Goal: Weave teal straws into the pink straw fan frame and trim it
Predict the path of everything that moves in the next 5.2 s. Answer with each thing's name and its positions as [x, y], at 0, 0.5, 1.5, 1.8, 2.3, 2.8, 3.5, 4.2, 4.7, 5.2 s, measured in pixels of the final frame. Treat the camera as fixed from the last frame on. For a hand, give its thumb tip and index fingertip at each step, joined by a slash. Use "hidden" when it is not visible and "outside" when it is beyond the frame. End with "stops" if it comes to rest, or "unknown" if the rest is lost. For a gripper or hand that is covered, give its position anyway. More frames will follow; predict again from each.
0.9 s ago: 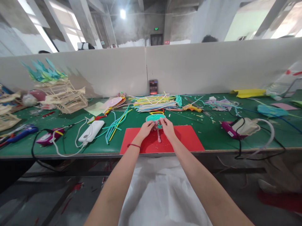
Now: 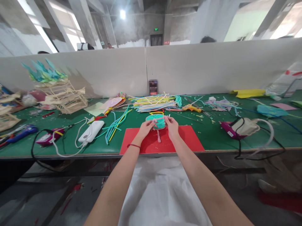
left hand: [156, 121]/[156, 125] [155, 122]/[155, 119] [153, 120]/[152, 118] [152, 119]/[154, 119] [152, 120]/[151, 123] [151, 120]/[149, 118] [155, 123]/[156, 123] [156, 122]/[154, 121] [153, 121]/[152, 121] [153, 121]/[152, 121]

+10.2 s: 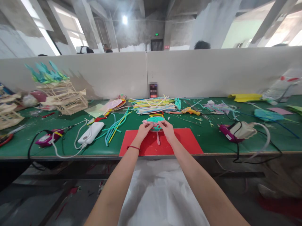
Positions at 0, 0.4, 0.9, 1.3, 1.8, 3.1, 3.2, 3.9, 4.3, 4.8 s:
pink straw: [155, 124] [151, 123] [149, 125] [150, 122] [151, 122] [159, 126] [159, 128] [163, 121] [162, 122] [160, 123]

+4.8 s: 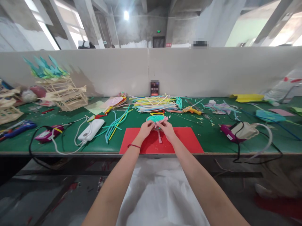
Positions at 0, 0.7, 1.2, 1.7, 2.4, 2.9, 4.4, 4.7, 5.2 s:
left hand: [156, 123]/[154, 128] [157, 125]/[158, 122] [159, 125]/[159, 124] [160, 126]/[159, 125] [156, 123]/[157, 124] [156, 122]/[156, 125] [159, 126]/[158, 127] [159, 126]/[156, 128] [157, 124]/[156, 125]

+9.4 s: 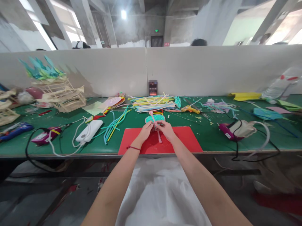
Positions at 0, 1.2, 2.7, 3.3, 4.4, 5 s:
pink straw: [154, 120] [151, 121] [158, 127] [159, 123] [159, 124] [158, 126]
left hand: [154, 123]/[153, 127] [153, 122]/[152, 127] [157, 130]/[155, 132] [154, 123]/[153, 127] [153, 124]/[154, 127] [155, 125]/[155, 131]
right hand: [155, 124]/[155, 123] [155, 126]/[154, 124] [160, 120]/[159, 123] stops

